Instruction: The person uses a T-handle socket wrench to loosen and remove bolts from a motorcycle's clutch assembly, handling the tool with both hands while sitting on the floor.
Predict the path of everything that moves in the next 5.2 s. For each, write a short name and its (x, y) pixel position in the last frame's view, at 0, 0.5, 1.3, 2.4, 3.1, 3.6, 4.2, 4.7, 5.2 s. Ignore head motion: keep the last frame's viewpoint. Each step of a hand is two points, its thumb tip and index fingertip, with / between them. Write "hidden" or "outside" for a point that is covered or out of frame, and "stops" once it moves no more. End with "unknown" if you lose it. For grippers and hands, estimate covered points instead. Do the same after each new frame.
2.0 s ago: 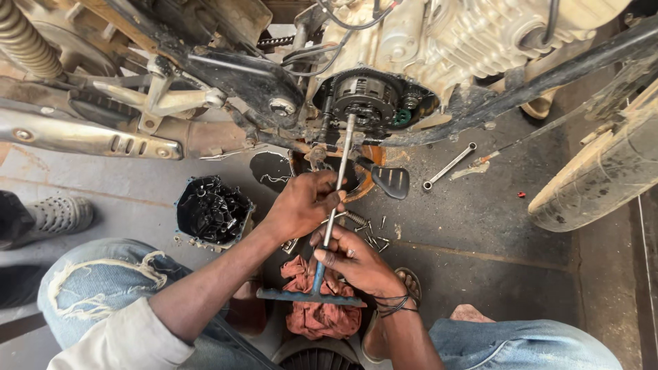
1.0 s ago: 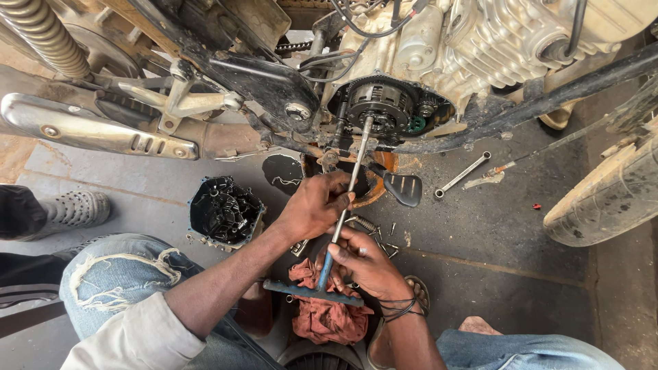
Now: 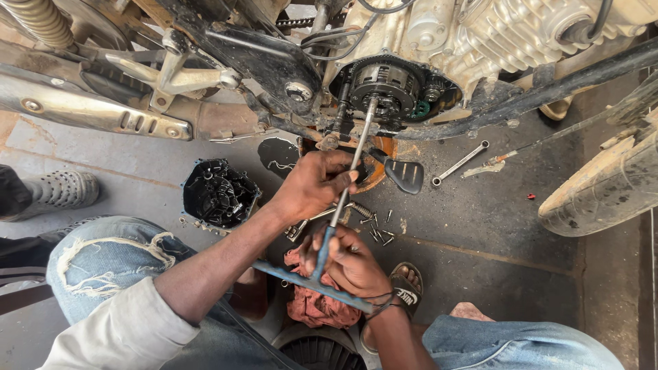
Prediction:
left hand: (356, 177)/(356, 173) (356, 179)/(356, 169) (358, 184)/(353, 167) outside (332, 210)/(310, 211) (348, 213)/(324, 218) (346, 209)/(321, 221) (343, 208)/(325, 222) (342, 209)/(332, 210)
right hand: (337, 241)/(317, 249) (341, 231)/(310, 262) (310, 247)/(316, 259) (310, 253)/(311, 263) (305, 254)/(310, 269) (301, 261)/(308, 269) (320, 261)/(308, 256) (329, 252)/(312, 241) (326, 253)/(317, 245)

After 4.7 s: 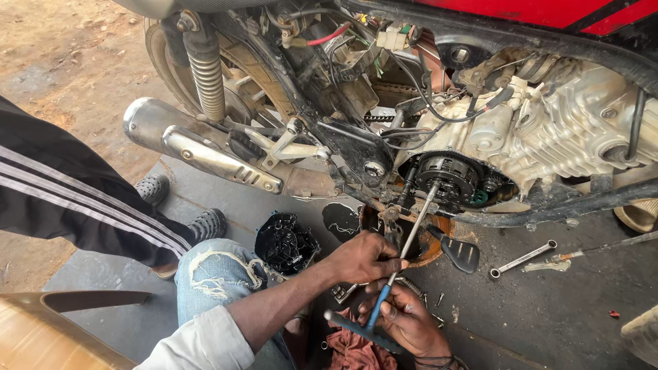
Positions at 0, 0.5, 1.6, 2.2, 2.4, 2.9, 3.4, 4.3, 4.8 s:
T-handle socket wrench with blue handle: (401, 258) (399, 262) (402, 267) (412, 266) (408, 266) (402, 268) (411, 263) stops
left hand: (405, 266)/(386, 275) (404, 265)/(394, 267) (409, 343)/(423, 300) outside/(386, 336) (385, 320)/(390, 279) outside/(427, 358) (380, 316)/(388, 299) (358, 265)/(364, 265) (377, 304)/(376, 287)
right hand: (384, 304)/(370, 290) (381, 303)/(374, 295) (394, 299)/(384, 284) (392, 305)/(385, 293) (393, 307)/(384, 287) (380, 306)/(373, 283) (378, 318)/(372, 311) (380, 301)/(371, 304) (381, 302)/(378, 311)

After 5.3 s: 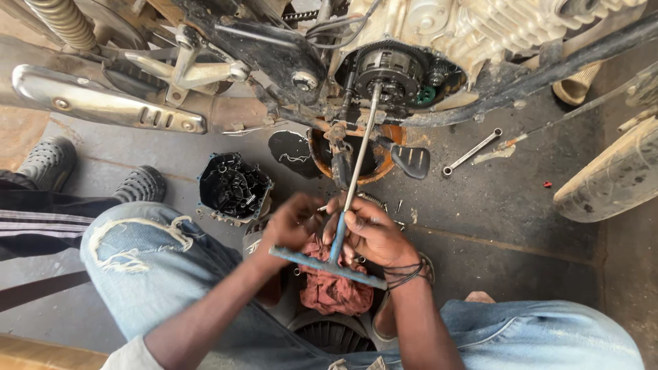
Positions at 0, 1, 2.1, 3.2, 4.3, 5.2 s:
T-handle socket wrench with blue handle: (355, 180) (343, 181) (341, 178) (338, 182) (343, 184) (334, 178)
left hand: (316, 223)/(319, 204) (346, 173)/(349, 151) (348, 169)/(353, 154) (342, 184)/(345, 144) (351, 172)/(352, 142) (341, 159)/(351, 149)
right hand: (349, 213)/(332, 212) (327, 216)/(320, 218) (339, 220)/(300, 232) (327, 234)/(303, 245) (345, 236)/(283, 255) (307, 230)/(295, 226)

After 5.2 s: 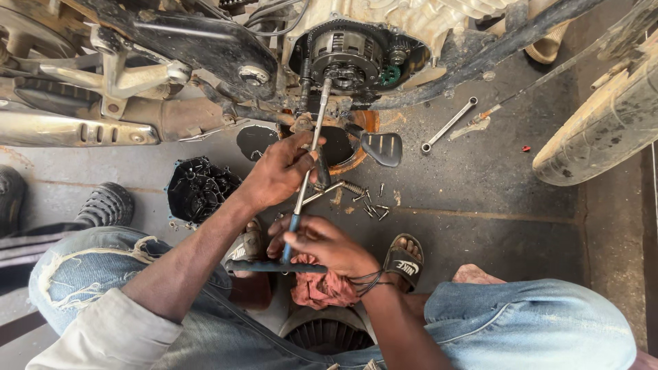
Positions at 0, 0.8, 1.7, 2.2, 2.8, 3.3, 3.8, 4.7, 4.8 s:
T-handle socket wrench with blue handle: (306, 177) (311, 180) (315, 186) (321, 181) (315, 182) stops
left hand: (311, 155)/(321, 142) (317, 169)/(311, 134) (317, 172)/(322, 141) (324, 162)/(332, 145) (317, 161)/(323, 155) (321, 161)/(318, 167) (322, 163)/(326, 150) (318, 152)/(323, 145) (324, 152)/(326, 147)
right hand: (285, 237)/(271, 233) (303, 228)/(291, 221) (297, 234)/(294, 225) (307, 224)/(300, 217) (303, 224)/(295, 219) (301, 217)/(294, 215) (321, 216)/(277, 246) (299, 235)/(289, 236) (301, 230)/(286, 227)

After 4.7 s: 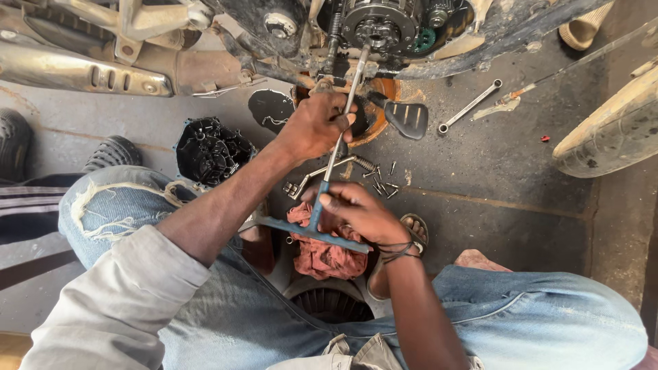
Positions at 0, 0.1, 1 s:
right hand: (320, 202)/(308, 203) (324, 195)/(307, 192) (337, 193)/(318, 185)

